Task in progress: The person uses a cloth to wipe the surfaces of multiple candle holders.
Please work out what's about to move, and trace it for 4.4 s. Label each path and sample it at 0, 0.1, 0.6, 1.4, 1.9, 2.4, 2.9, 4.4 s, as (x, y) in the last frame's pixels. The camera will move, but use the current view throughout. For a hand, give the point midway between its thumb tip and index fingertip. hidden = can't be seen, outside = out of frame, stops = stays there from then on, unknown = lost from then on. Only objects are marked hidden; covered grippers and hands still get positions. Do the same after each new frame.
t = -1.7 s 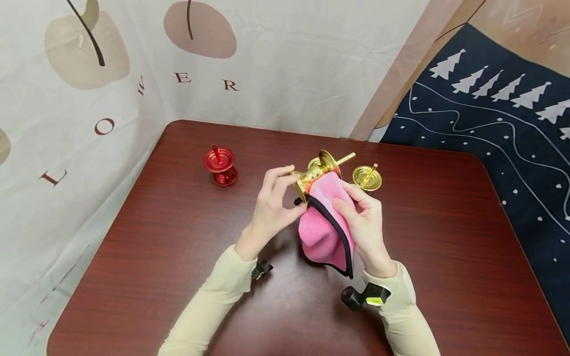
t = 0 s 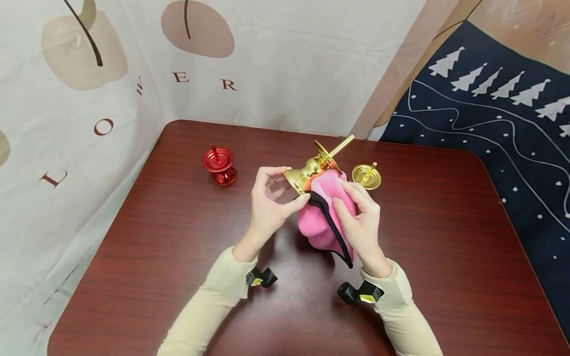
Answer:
gold candle holder: (313, 167) (313, 166) (320, 173) (307, 171) (304, 177) (299, 179) (289, 177) (272, 165)
pink cloth with black trim: (325, 216) (325, 216) (321, 228) (325, 228) (324, 226) (323, 223) (321, 224) (345, 224)
left hand: (288, 184) (289, 183) (292, 182) (286, 181) (292, 188) (291, 189) (284, 182) (265, 171)
right hand: (328, 191) (328, 191) (325, 185) (327, 192) (320, 193) (314, 194) (314, 194) (348, 195)

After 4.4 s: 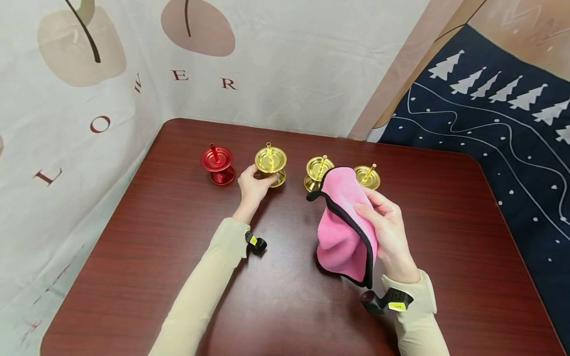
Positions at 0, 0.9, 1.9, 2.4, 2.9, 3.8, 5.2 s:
left hand: (265, 171) (266, 172) (256, 176) (226, 182) (208, 173) stops

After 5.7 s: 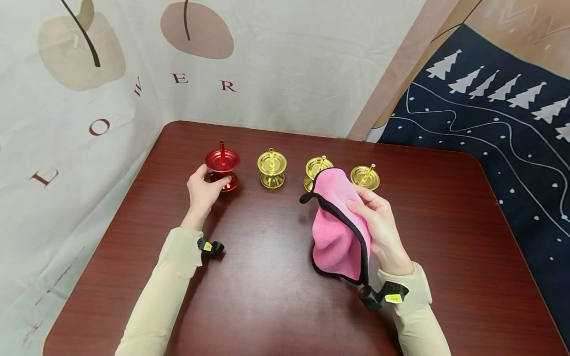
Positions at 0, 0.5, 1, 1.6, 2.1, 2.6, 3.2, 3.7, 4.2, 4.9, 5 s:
red candle holder: (223, 169) (234, 171) (250, 176) (278, 182) (289, 184) (295, 184) (300, 191) (297, 191) (296, 190) (289, 183) (292, 183)
pink cloth with black trim: (339, 225) (336, 223) (330, 221) (322, 217) (323, 211) (319, 208) (315, 216) (329, 202) (314, 207) (325, 202) (320, 202)
left hand: (215, 172) (224, 176) (241, 183) (266, 191) (274, 192) (282, 190) (283, 195) (279, 196) (279, 195) (275, 187) (276, 186)
right hand: (340, 195) (338, 192) (338, 182) (332, 180) (331, 181) (320, 184) (320, 185) (336, 178) (318, 189) (329, 188) (323, 190)

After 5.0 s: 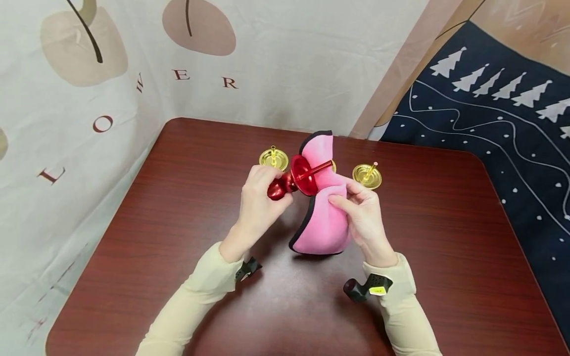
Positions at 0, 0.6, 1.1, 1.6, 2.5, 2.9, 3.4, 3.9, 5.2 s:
red candle holder: (294, 181) (297, 176) (294, 176) (298, 181) (298, 191) (297, 187) (300, 185) (302, 182) (308, 185)
pink cloth with black trim: (322, 201) (315, 191) (329, 196) (329, 206) (332, 192) (331, 197) (333, 211) (326, 235) (319, 226)
left hand: (278, 184) (283, 179) (277, 180) (281, 182) (284, 192) (283, 190) (284, 188) (281, 181) (296, 193)
right hand: (325, 188) (308, 190) (324, 182) (317, 196) (323, 189) (320, 196) (320, 198) (321, 189) (324, 182)

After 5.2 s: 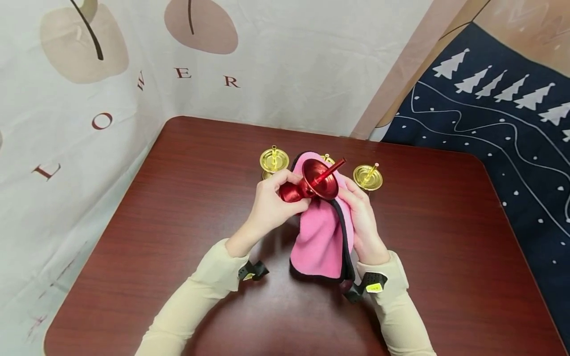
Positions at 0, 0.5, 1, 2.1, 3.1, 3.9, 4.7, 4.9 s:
red candle holder: (309, 185) (309, 176) (316, 176) (323, 168) (311, 158) (324, 176) (320, 174) (314, 164)
left hand: (297, 193) (298, 185) (301, 191) (297, 181) (284, 176) (290, 184) (289, 183) (286, 179)
right hand: (326, 182) (322, 179) (331, 180) (337, 174) (319, 186) (323, 180) (322, 179) (318, 183)

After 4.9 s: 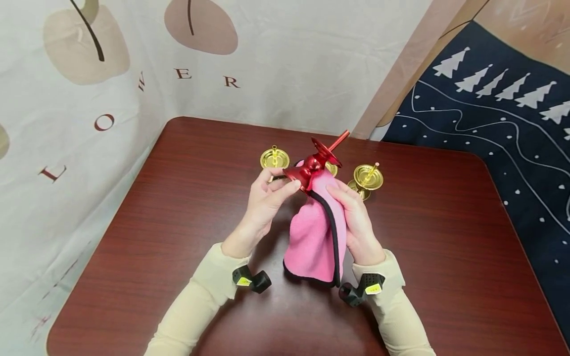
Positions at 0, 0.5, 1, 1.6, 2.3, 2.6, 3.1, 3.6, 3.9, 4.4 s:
red candle holder: (313, 164) (311, 165) (313, 168) (310, 168) (313, 178) (304, 184) (287, 181) (251, 175) (230, 172) (222, 172)
pink cloth with black trim: (316, 230) (317, 231) (321, 222) (323, 222) (322, 227) (320, 221) (319, 217) (349, 211) (375, 213) (405, 217)
left hand: (286, 180) (287, 179) (288, 186) (285, 186) (295, 186) (294, 191) (279, 185) (248, 178) (226, 175) (218, 175)
right hand: (318, 183) (315, 191) (319, 185) (320, 188) (321, 183) (316, 184) (317, 187) (357, 184) (389, 187) (425, 195)

